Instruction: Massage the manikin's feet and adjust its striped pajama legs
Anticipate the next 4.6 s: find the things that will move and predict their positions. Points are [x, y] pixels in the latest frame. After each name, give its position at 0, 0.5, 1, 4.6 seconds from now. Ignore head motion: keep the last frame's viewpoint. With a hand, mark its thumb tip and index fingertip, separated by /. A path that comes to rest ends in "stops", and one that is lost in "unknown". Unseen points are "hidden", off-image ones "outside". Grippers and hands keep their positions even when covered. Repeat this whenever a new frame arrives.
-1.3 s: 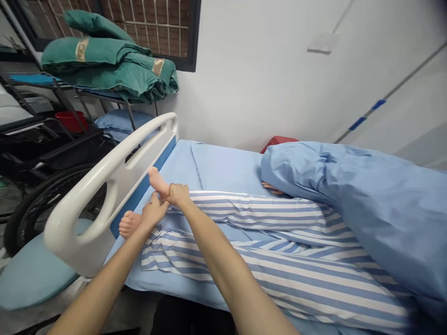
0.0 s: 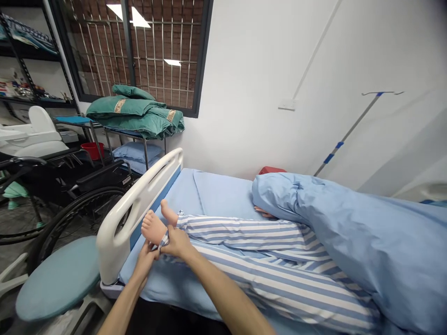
manikin's left leg in striped pajamas: [248, 276] [286, 235] [335, 240] [321, 250]
left hand: [159, 254]/[158, 233] [241, 167]/[234, 145] [328, 151]/[310, 97] unknown
right hand: [160, 250]/[166, 232] [243, 169]/[239, 156] [341, 132]/[316, 122] [269, 157]/[261, 147]

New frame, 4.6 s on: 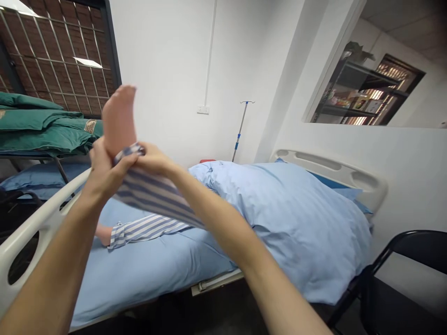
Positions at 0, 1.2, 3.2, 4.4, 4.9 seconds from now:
manikin's left leg in striped pajamas: [175, 205] [180, 239] [179, 255] stops
right hand: [124, 159]/[125, 153] [90, 237]/[99, 222] [93, 266]/[95, 253] [185, 242]/[185, 238] [185, 242]/[185, 238]

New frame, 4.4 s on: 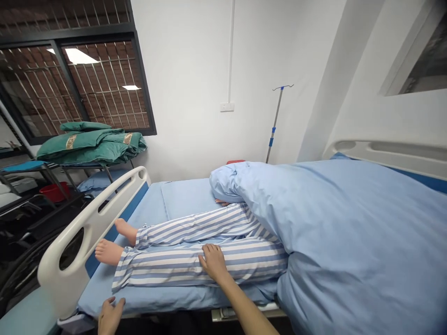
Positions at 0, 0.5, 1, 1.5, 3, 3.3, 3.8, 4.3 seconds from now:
left hand: [122, 296]/[116, 297] [126, 271]/[128, 260] [137, 269]/[141, 252] [138, 264]/[140, 252] [146, 254]/[148, 253] [145, 252]/[149, 248] [142, 251]/[147, 250] [142, 251]/[150, 246]

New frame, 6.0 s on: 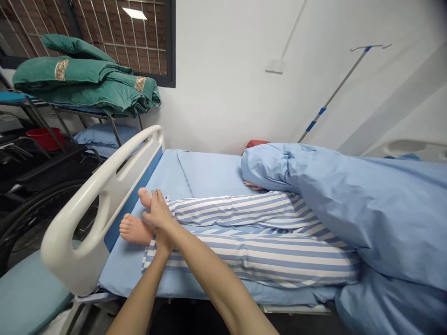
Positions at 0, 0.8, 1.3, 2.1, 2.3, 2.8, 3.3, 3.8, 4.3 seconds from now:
manikin's right leg in striped pajamas: [225, 210] [226, 212] [228, 211] [229, 211] [230, 210] [234, 194] [247, 174] [244, 175] [235, 195]
right hand: [144, 214]/[150, 192] [149, 216]/[153, 205] [150, 216]/[154, 205] [211, 226]/[209, 227] [219, 233]/[218, 234] [223, 208]/[219, 204] [248, 194]/[246, 182] [244, 195]/[241, 185] [226, 208]/[223, 206]

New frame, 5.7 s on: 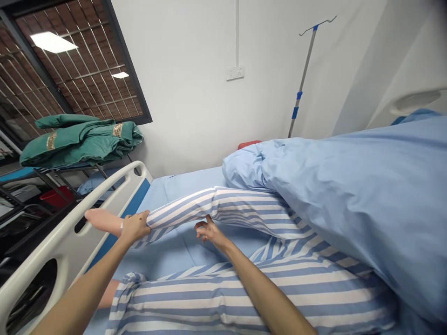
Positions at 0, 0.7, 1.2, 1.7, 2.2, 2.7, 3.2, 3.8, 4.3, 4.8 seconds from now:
manikin's right leg in striped pajamas: [213, 203] [219, 190] [226, 186] [211, 206] [204, 222] [203, 226] [206, 230] [201, 236] stops
left hand: [145, 227]/[149, 218] [164, 230]/[164, 221] [188, 234]/[184, 226] [152, 243]/[155, 233] [137, 242]/[143, 231] [138, 243]/[143, 232] [143, 241]/[149, 231] [139, 282]/[149, 258] [132, 306]/[146, 279] [134, 300]/[147, 277]
right hand: [198, 229]/[199, 217] [207, 219]/[207, 204] [212, 214]/[215, 201] [195, 229]/[196, 221] [183, 227]/[189, 227] [179, 233]/[186, 233] [183, 236]/[191, 237] [185, 241]/[191, 241] [201, 334]/[205, 319] outside

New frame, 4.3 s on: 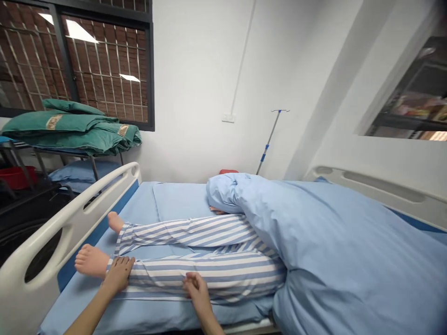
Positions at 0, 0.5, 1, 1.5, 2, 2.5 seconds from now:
manikin's left leg in striped pajamas: [192, 276] [188, 277] [188, 272] [187, 276] [195, 266] [215, 250]
left hand: [122, 277]/[133, 260] [123, 273]/[134, 259] [117, 279]/[129, 265] [110, 287]/[123, 273] [121, 284]/[133, 265] [158, 277]/[159, 260]
right hand: [184, 281]/[185, 277] [165, 319]/[169, 310] [155, 310]/[159, 299] [174, 306]/[174, 305] [195, 298]/[194, 297] [213, 279]/[209, 271]

